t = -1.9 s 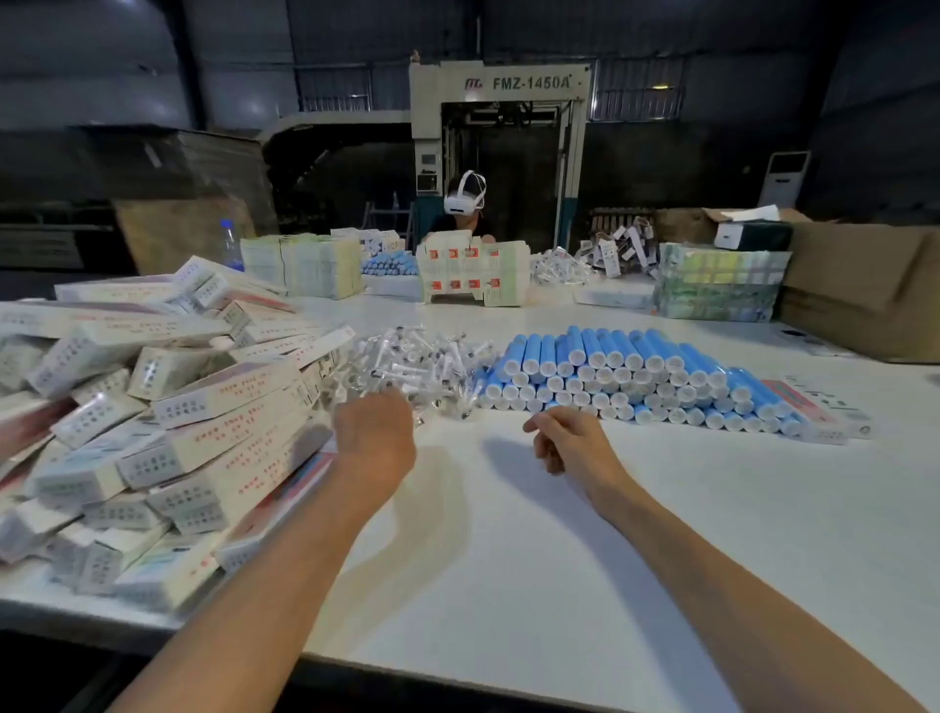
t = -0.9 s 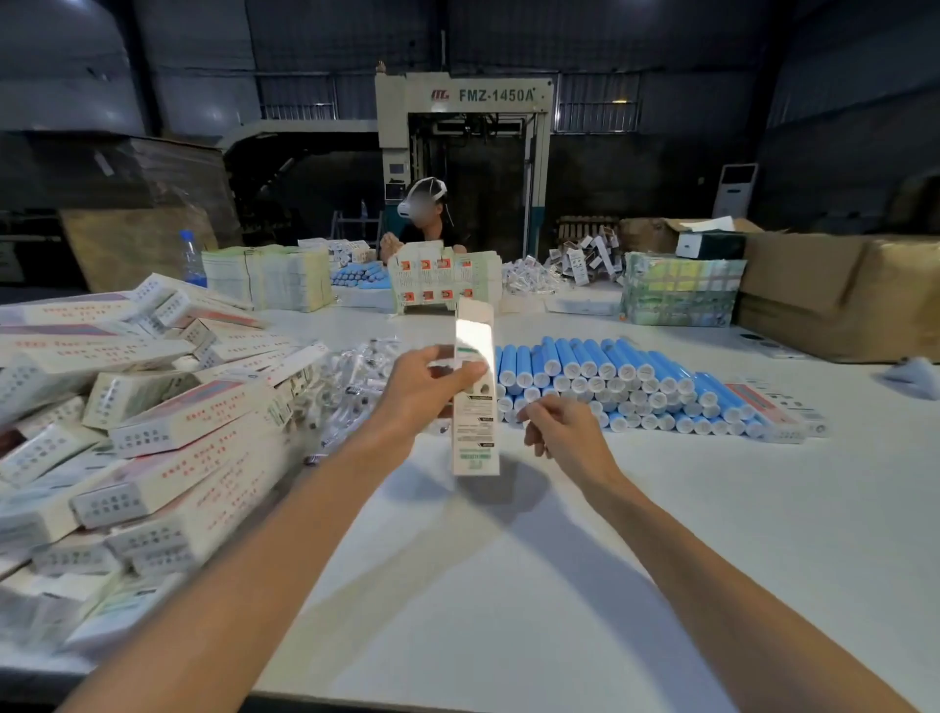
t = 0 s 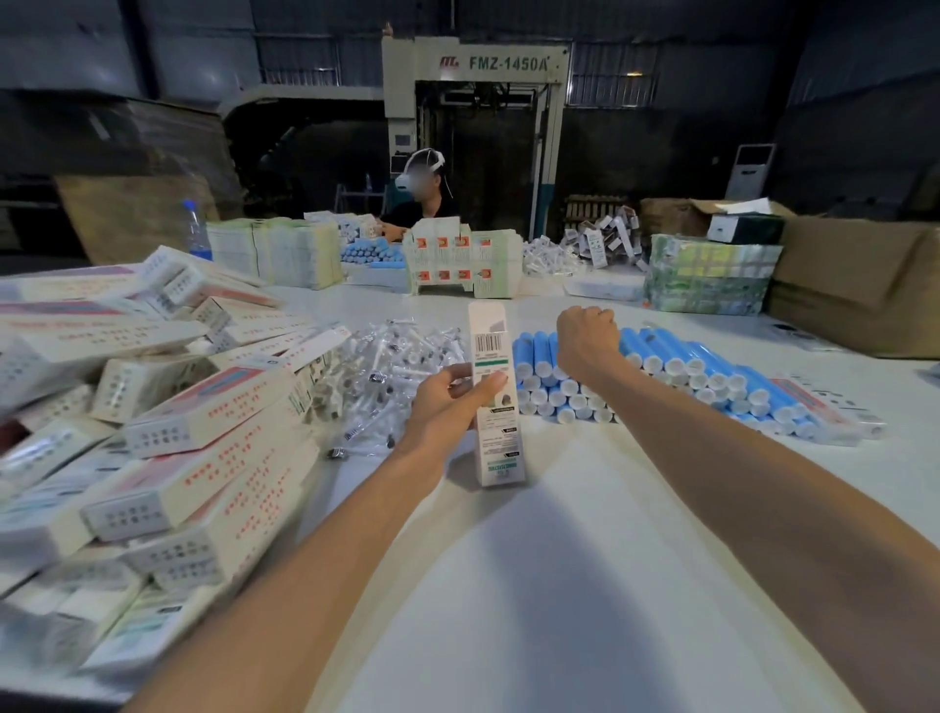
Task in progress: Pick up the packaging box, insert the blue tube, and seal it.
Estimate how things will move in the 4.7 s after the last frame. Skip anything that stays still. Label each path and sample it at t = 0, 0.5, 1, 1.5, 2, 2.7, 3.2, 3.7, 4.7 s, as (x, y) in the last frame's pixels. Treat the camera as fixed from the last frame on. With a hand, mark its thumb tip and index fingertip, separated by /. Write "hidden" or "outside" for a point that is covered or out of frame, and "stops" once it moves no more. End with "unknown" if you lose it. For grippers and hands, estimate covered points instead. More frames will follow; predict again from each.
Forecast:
white and pink packaging box: (496, 397) (502, 402) (508, 406) (508, 409) (402, 397) (410, 395) (534, 396) (552, 410) (553, 421)
blue tube: hidden (578, 347) (544, 272) (520, 328) hidden hidden hidden hidden hidden
small brush head in clear wrapper: hidden hidden hidden hidden hidden (470, 353) (640, 269) (559, 313) hidden
left hand: (501, 376)/(487, 369) (507, 384)/(494, 370) (519, 382)/(500, 367) (518, 379)/(506, 367) (395, 367)/(396, 366) (406, 367)/(403, 363) (543, 372)/(524, 362) (565, 390)/(545, 375) (562, 390)/(545, 336)
right hand: (583, 341)/(582, 325) (578, 333)/(575, 332) (544, 263)/(582, 220) (516, 323)/(518, 274) (452, 372)/(440, 363) (476, 356)/(470, 348) (639, 271)/(649, 256) (547, 317)/(549, 302) (564, 375)/(562, 348)

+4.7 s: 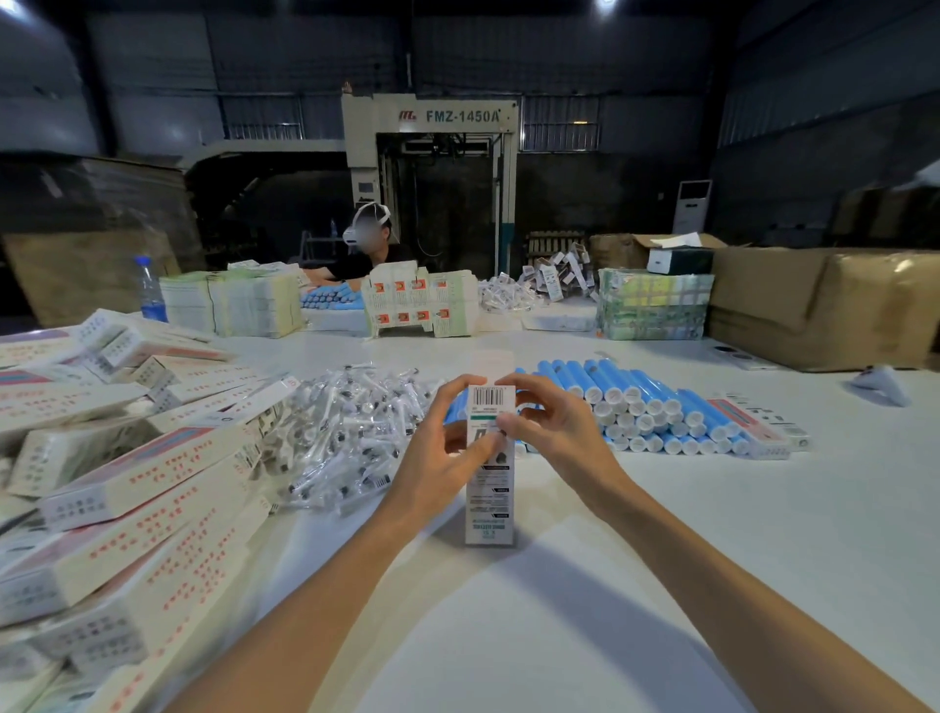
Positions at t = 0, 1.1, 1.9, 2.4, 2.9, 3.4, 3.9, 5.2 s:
white and pink packaging box: (491, 460) (501, 472) (501, 475) (502, 475) (654, 482) outside outside hidden
white and pink packaging box: (147, 475) (147, 475) (147, 475) (147, 475) hidden hidden hidden (162, 489)
left hand: (501, 429)/(481, 378) (517, 437)/(493, 382) (520, 437)/(488, 382) (512, 437)/(485, 389) (566, 471)/(561, 433) (611, 513)/(637, 514) (611, 502)/(638, 503) (186, 472)/(131, 449)
right hand: (501, 414)/(499, 388) (516, 376)/(520, 378) (518, 398)/(504, 387) (517, 398)/(508, 371) (643, 453)/(635, 453) outside outside (442, 482)/(445, 504)

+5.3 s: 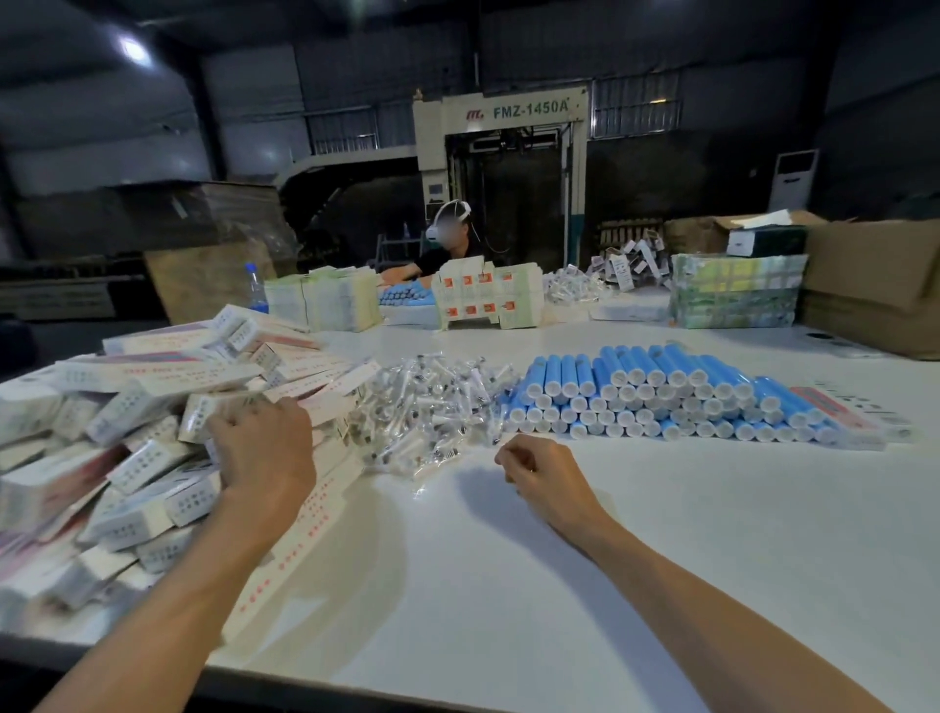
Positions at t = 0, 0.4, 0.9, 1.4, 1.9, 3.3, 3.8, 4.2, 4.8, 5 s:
white and pink packaging box: (279, 441) (443, 368) (515, 402) (496, 407) (510, 413) (419, 405) (431, 400) (472, 406) (534, 430) (534, 433)
blue tube: hidden hidden hidden (620, 365) (576, 311) hidden hidden hidden hidden hidden
small brush head in clear wrapper: hidden hidden hidden hidden hidden hidden (481, 411) (574, 337) (549, 336) (534, 353)
left hand: (291, 433)/(273, 413) (454, 375)/(432, 373) (527, 417)/(524, 396) (504, 403)/(501, 391) (518, 414)/(516, 402) (420, 400)/(413, 398) (434, 394)/(424, 393) (478, 403)/(463, 391) (552, 432)/(536, 415) (550, 432)/(536, 413)
right hand: (504, 453)/(503, 471) (505, 450)/(501, 463) (586, 415)/(577, 412) (609, 361)/(615, 353) (578, 320)/(605, 285) (480, 420)/(453, 406) (475, 416)/(483, 420) (581, 316)/(574, 324) (547, 309)/(550, 317) (524, 337)/(533, 343)

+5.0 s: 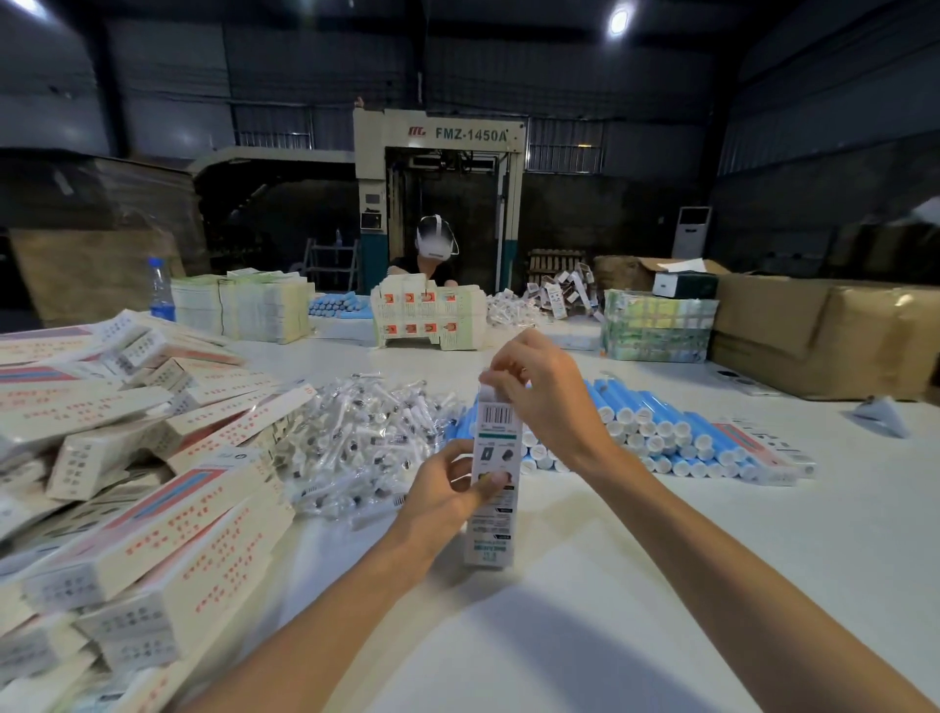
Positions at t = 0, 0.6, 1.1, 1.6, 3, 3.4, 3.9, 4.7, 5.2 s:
white and pink packaging box: (493, 478) (492, 479) (495, 488) (507, 500) (508, 507) (511, 509) (596, 505) outside outside
left hand: (511, 477)/(491, 453) (505, 474)/(478, 428) (505, 482)/(480, 401) (519, 493)/(495, 413) (520, 489)/(495, 405) (522, 490)/(496, 411) (570, 491)/(537, 413) (698, 591)/(733, 595) (693, 586)/(727, 594)
right hand: (486, 373)/(495, 380) (499, 444)/(508, 395) (500, 446)/(502, 413) (525, 396)/(522, 392) (520, 426)/(514, 413) (520, 426)/(514, 413) (588, 463)/(565, 449) outside outside

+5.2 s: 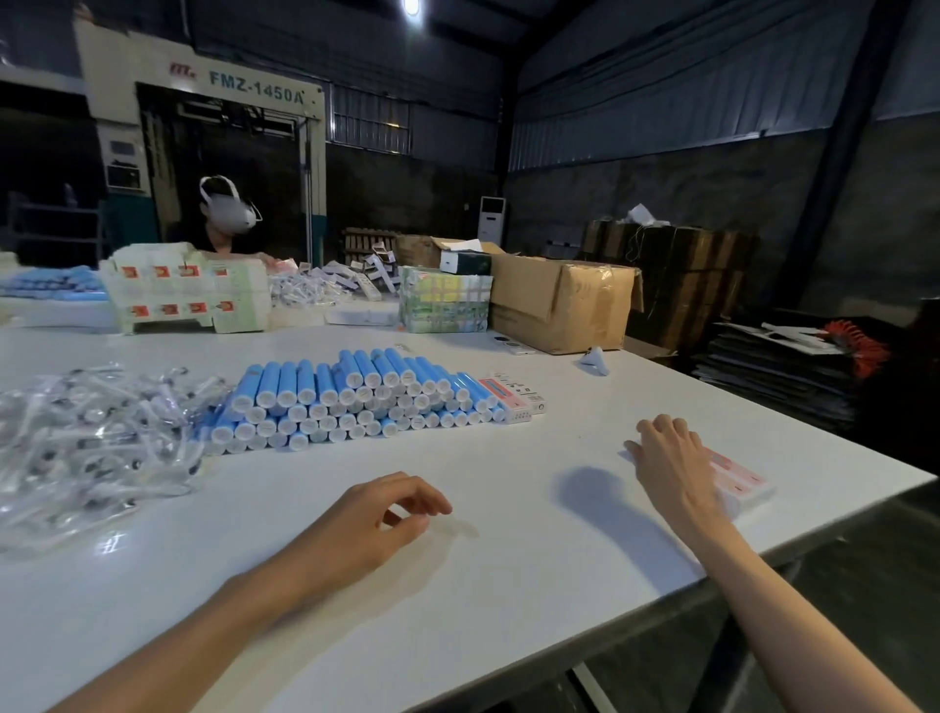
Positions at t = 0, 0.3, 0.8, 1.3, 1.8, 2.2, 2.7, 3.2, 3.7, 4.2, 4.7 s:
white and pink packaging box: outside outside outside outside (112, 434) (173, 466) (125, 442) (199, 475) (173, 474) (178, 479) (136, 494)
blue tube: hidden hidden hidden hidden hidden hidden (347, 373) (328, 371) (246, 295) (234, 366) hidden
left hand: (424, 515)/(447, 514) (350, 486)/(370, 481) outside outside (147, 339)/(186, 370) (205, 402)/(202, 401) (158, 377)/(159, 370) (223, 425)/(219, 412) (219, 417)/(199, 397) (228, 417)/(214, 396) (152, 431)/(137, 417)
right hand: (635, 439)/(646, 435) (430, 396)/(425, 409) (170, 495)/(165, 508) (175, 497)/(170, 512) (205, 468)/(196, 479) (356, 353)/(355, 346) (337, 364)/(349, 361) (332, 372)/(336, 350) (227, 306)/(286, 227) (218, 364)/(217, 319) (189, 405)/(179, 404)

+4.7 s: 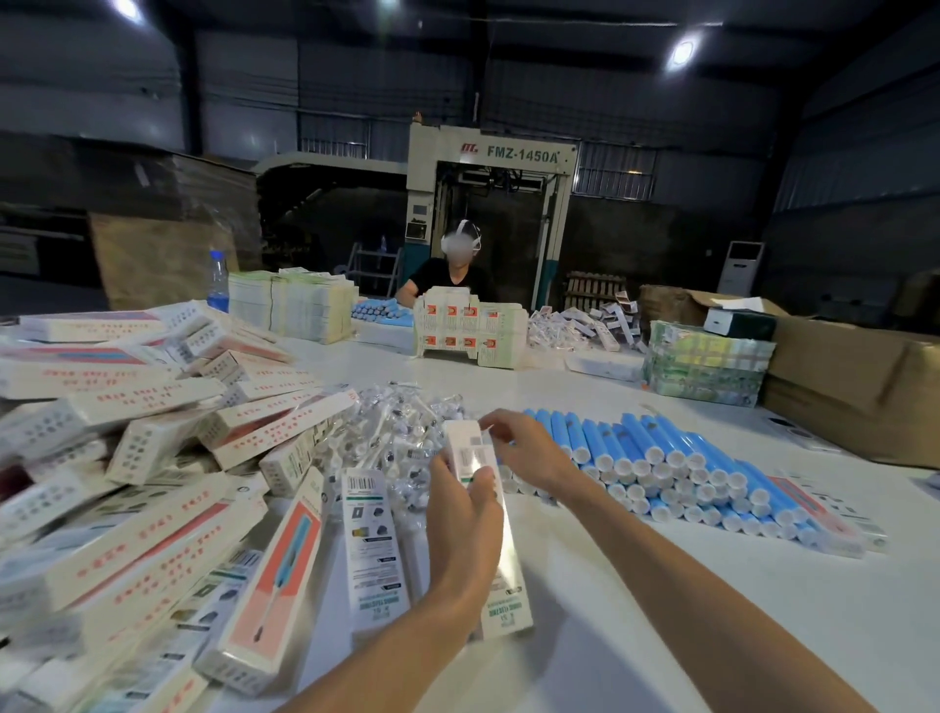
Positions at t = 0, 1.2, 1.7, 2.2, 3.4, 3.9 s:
white and pink packaging box: (488, 532) (555, 531) (545, 528) (544, 528) (557, 545) (560, 549)
small brush head in clear wrapper: hidden (573, 399) (569, 423) (585, 395) hidden hidden
left hand: (480, 465)/(472, 450) (575, 482)/(548, 445) (562, 474)/(541, 440) (557, 474)/(538, 430) (560, 475)/(548, 431) (574, 480)/(561, 441)
right hand: (494, 442)/(484, 438) (577, 378)/(582, 359) (586, 404)/(577, 393) (597, 376)/(588, 354) (566, 465)/(556, 437) (586, 428)/(590, 411)

